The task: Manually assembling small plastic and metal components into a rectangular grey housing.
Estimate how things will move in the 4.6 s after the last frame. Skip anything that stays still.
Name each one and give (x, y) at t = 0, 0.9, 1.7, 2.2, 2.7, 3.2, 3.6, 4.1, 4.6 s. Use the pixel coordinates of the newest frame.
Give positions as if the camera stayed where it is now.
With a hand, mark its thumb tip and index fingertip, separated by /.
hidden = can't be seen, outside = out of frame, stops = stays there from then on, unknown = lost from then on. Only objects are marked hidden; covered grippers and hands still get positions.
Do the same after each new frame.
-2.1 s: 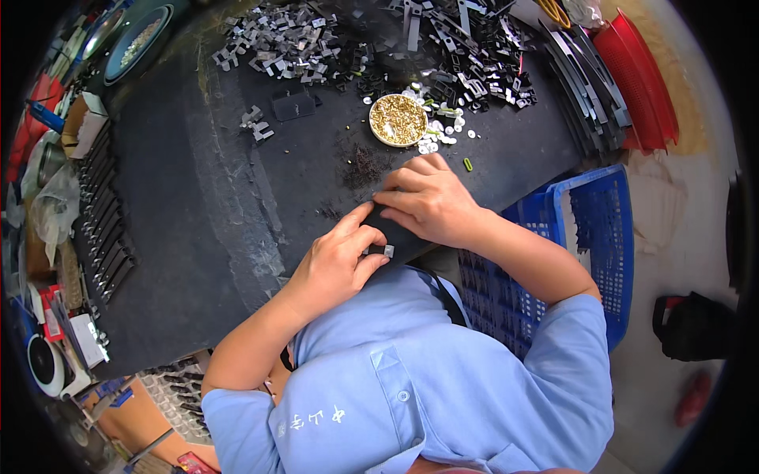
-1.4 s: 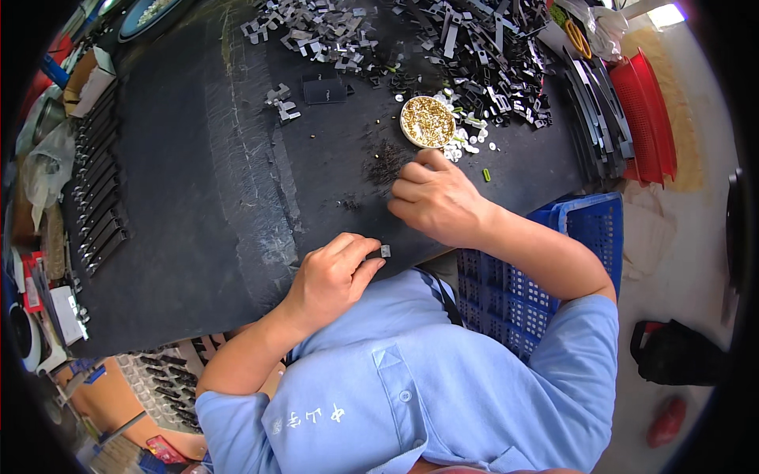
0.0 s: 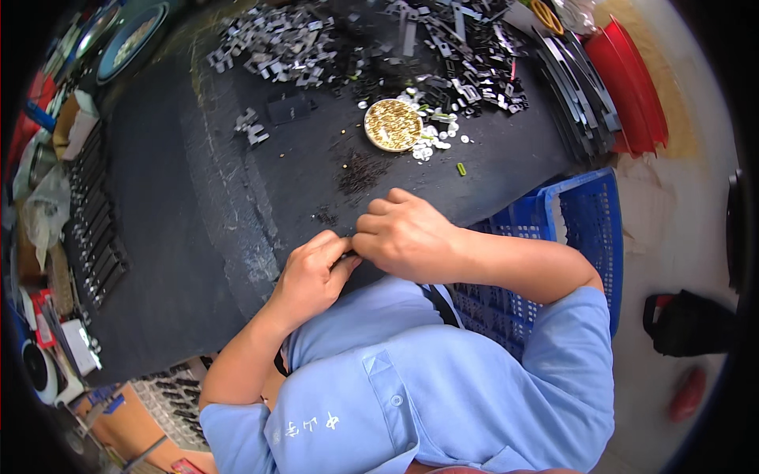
small grey metal bracket: (349, 254) (371, 230) (372, 214) (382, 239) (387, 232) (393, 249) (390, 243) (374, 237) (351, 255)
flat metal strip with hole: hidden hidden hidden hidden hidden hidden hidden (446, 40) (444, 166)
left hand: (352, 262)/(357, 248) (380, 244)/(375, 226) (355, 205)/(362, 192) (376, 256)/(364, 212) (380, 243)/(371, 197) (387, 263)/(376, 222) (381, 250)/(378, 214) (365, 249)/(367, 226) (343, 268)/(348, 245)
right hand: (371, 255)/(375, 252) (409, 134)/(411, 130) (374, 203)/(377, 191) (383, 226)/(381, 217) (396, 223)/(385, 217) (401, 246)/(387, 240) (467, 266)/(378, 225) (457, 57)/(465, 50) (462, 166)/(440, 149)

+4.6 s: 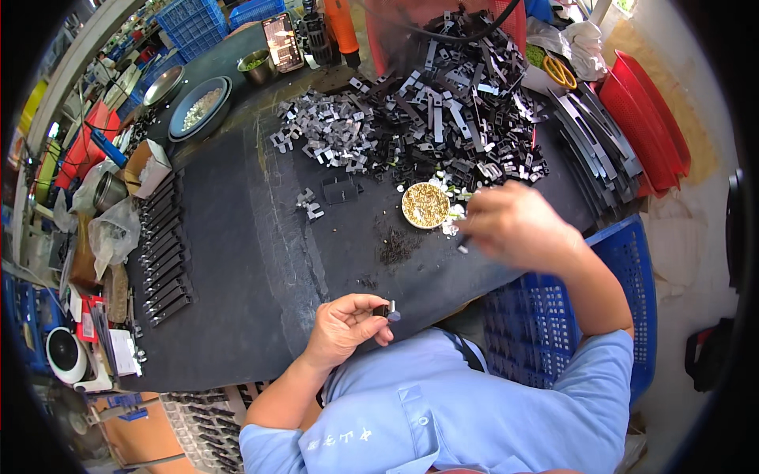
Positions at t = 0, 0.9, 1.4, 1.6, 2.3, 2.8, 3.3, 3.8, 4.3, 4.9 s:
small grey metal bracket: (387, 312) (387, 294) (390, 300) (391, 302) (395, 309) (424, 297) (427, 302) (430, 307) (434, 311) (346, 303)
flat metal strip with hole: (465, 241) (407, 298) (412, 302) (412, 307) (413, 306) (438, 296) (515, 288) (492, 305) (470, 318) (389, 279)
green oval plastic ring: (487, 242) (487, 242) (487, 242) (487, 242) (487, 242) (487, 242) (476, 252) (464, 262) (456, 272) hidden
small black plastic slider: hidden hidden hidden hidden hidden hidden hidden (477, 181) (480, 265) (440, 260)
left hand: (379, 322)/(385, 304) (388, 300)/(389, 281) (390, 306)/(394, 286) (392, 309)/(396, 291) (397, 312)/(401, 299) (426, 302)/(429, 290) (483, 284)/(488, 270) (460, 302)/(467, 289) (432, 315)/(439, 305) (354, 305)/(351, 293)
right hand: (480, 240)/(461, 226) (416, 309)/(401, 280) (419, 314)/(406, 287) (421, 319)/(409, 293) (415, 316)/(415, 299) (439, 307)/(442, 291) (458, 201)/(460, 196) (478, 186)/(480, 179) (489, 273)/(484, 261) (454, 268)/(444, 260)

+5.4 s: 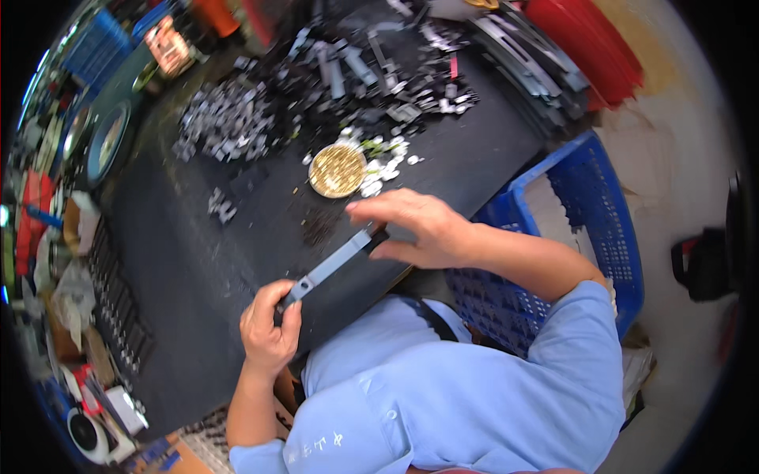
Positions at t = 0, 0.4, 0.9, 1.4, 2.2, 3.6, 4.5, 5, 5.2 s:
small grey metal bracket: (287, 301) (308, 295) (303, 311) (262, 326) (269, 344) (255, 339) stops
flat metal strip with hole: (331, 264) (354, 265) (346, 279) (309, 289) (287, 333) (270, 331) stops
small black plastic slider: (377, 238) (398, 238) (383, 250) (352, 255) hidden hidden hidden hidden hidden
long rectangular grey housing: hidden (511, 58) (473, 60) (405, 220) (341, 297) (314, 309) (308, 309) (312, 307) (314, 307)
left hand: (293, 304)/(285, 290) (317, 297)/(310, 282) (310, 309)/(303, 298) (272, 325)/(262, 316) (279, 347)/(271, 333) (264, 342)/(258, 330) stops
right hand: (377, 252)/(349, 216) (455, 103)/(458, 71) (497, 86)/(504, 78) (461, 204)/(437, 181) (405, 282)/(379, 262) (376, 286)/(372, 283) (355, 299)/(339, 295) (362, 289)/(347, 295) (363, 291)/(346, 294)

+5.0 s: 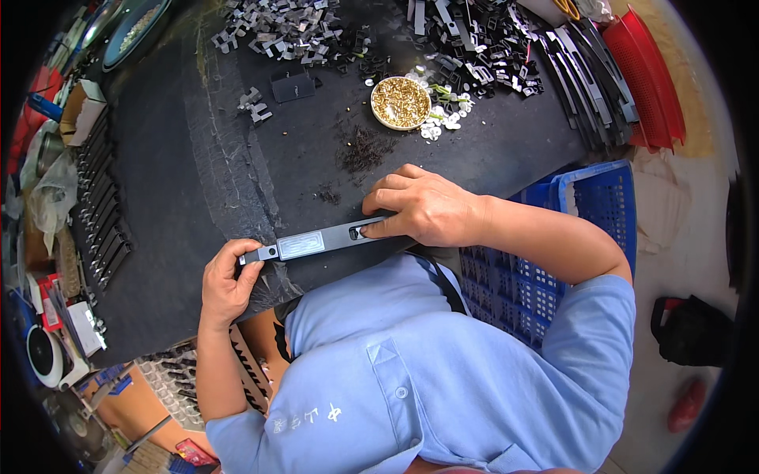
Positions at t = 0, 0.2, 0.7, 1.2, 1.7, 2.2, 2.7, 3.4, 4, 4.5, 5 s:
small grey metal bracket: (249, 257) (249, 258) (246, 261) (235, 256) (290, 243) (373, 105) (360, 80) (345, 154) (416, 147) (454, 163) (458, 180)
long rectangular grey housing: (342, 236) (344, 237) (347, 234) (327, 243) (330, 231) (390, 93) (375, 61) (374, 154) (427, 115) (463, 133) (476, 146)
dark rectangular cover plate: (292, 87) (292, 87) (292, 87) (292, 87) (292, 87) (293, 87) (282, 97) (345, 206) (344, 200) (350, 203) (355, 204)
left hand: (260, 260)/(255, 248) (262, 261)/(256, 248) (261, 264)/(253, 249) (264, 263)/(259, 247) (247, 247)/(302, 180) (293, 103)/(287, 81) (287, 86)/(287, 83) (357, 228)/(351, 185) (361, 221)/(346, 178) (358, 220)/(349, 180) (365, 222)/(354, 180)
right hand: (396, 232)/(377, 234) (395, 235)/(376, 234) (425, 230)/(394, 197) (408, 248)/(358, 237) (399, 263)/(402, 239) (435, 162)/(423, 133) (363, 139)/(368, 133) (365, 211)/(364, 194) (364, 199)/(361, 193) (370, 205)/(362, 194) (372, 206)/(368, 199)

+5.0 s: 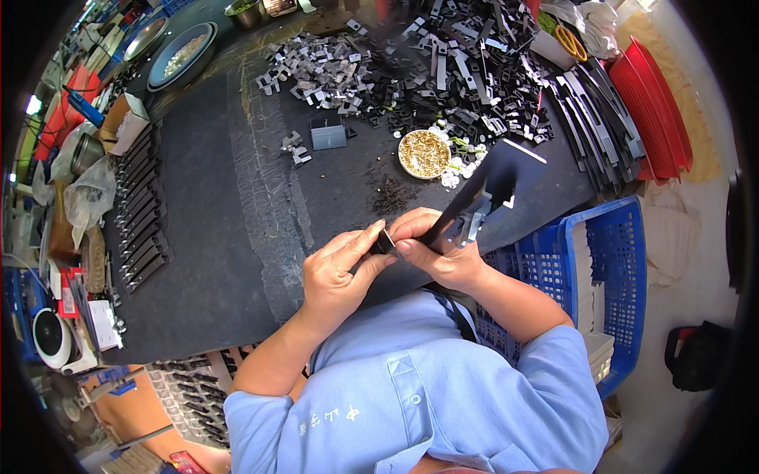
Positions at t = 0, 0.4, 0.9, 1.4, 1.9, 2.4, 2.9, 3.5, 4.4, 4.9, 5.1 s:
small grey metal bracket: (470, 225) (451, 257) (432, 289) (433, 280) (411, 297) hidden hidden hidden hidden hidden hidden
long rectangular grey housing: (484, 196) (419, 201) (405, 276) (407, 273) (381, 284) (154, 300) (141, 276) stops
dark rectangular cover plate: (382, 243) (403, 273) (371, 284) (373, 281) hidden hidden hidden hidden hidden hidden hidden
small steel cup: (244, 12) (244, 12) (244, 12) (244, 12) (244, 12) (244, 12) (244, 12) (239, 15) (452, 167) (558, 187) (560, 177)
batch of green plastic rings: (242, 7) (242, 7) (242, 7) (242, 7) (242, 7) (242, 7) (242, 7) (237, 12) (428, 164) (542, 176) (526, 162)
left hand: (390, 259)/(382, 222) (400, 284)/(402, 261) (360, 301)/(360, 283) (374, 295)/(375, 281) (371, 314)/(370, 285) (157, 313)/(145, 304) (155, 240)/(138, 211) (248, 35)/(236, 10) (381, 198)/(394, 191) (473, 152)/(500, 151) (472, 132)/(493, 134)
right hand: (397, 245)/(394, 239) (408, 253)/(406, 251) (447, 279)/(425, 248) (447, 277)/(425, 247) (424, 289)/(410, 258) (453, 278)/(443, 280) (438, 277)/(431, 272) (433, 279)/(434, 273) (417, 245)/(488, 156) (532, 218)/(561, 147) (544, 206)/(549, 135)

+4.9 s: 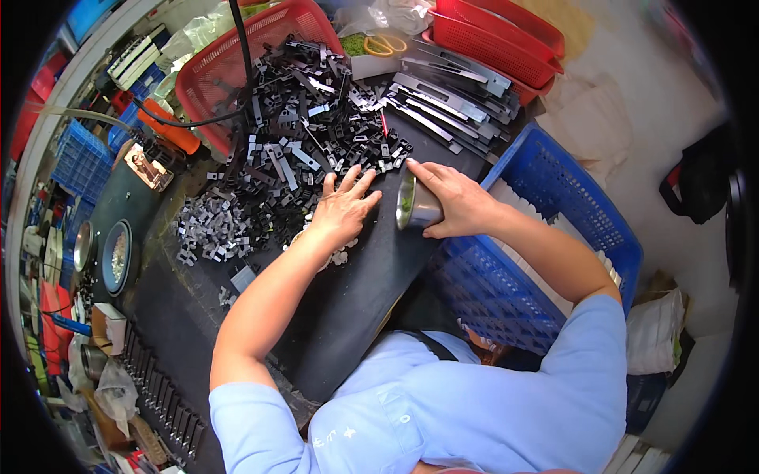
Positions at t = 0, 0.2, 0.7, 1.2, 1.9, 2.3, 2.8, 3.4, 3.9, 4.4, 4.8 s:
small steel cup: (419, 203) (417, 192) (419, 185) (429, 176) (380, 50) (366, 33) (351, 31) stops
batch of green plastic rings: (407, 199) (389, 196) (386, 198) (391, 198) (375, 200) stops
handful of grey metal brackets: hidden hidden hidden hidden (187, 239) (187, 239) (187, 239) (198, 227) (208, 289) (275, 345) (255, 342)
left hand: (355, 211)/(377, 193) (347, 193)/(367, 180) (352, 191)/(368, 177) (342, 228)/(352, 205) (291, 348)/(280, 329) (269, 376)/(252, 362) (197, 277)/(173, 257) (214, 210)/(201, 198) (212, 281)/(202, 276) (279, 332)/(257, 318) (315, 362)/(307, 349)
right hand: (430, 232)/(409, 161) (436, 213)/(394, 158) (437, 207)/(395, 152) (436, 215)/(428, 142) (369, 69)/(415, 31) (357, 46)/(399, 19) (349, 108)/(345, 77) (358, 264)/(337, 246) (352, 274)/(333, 261) (287, 245)/(287, 238) (289, 227)/(285, 221)

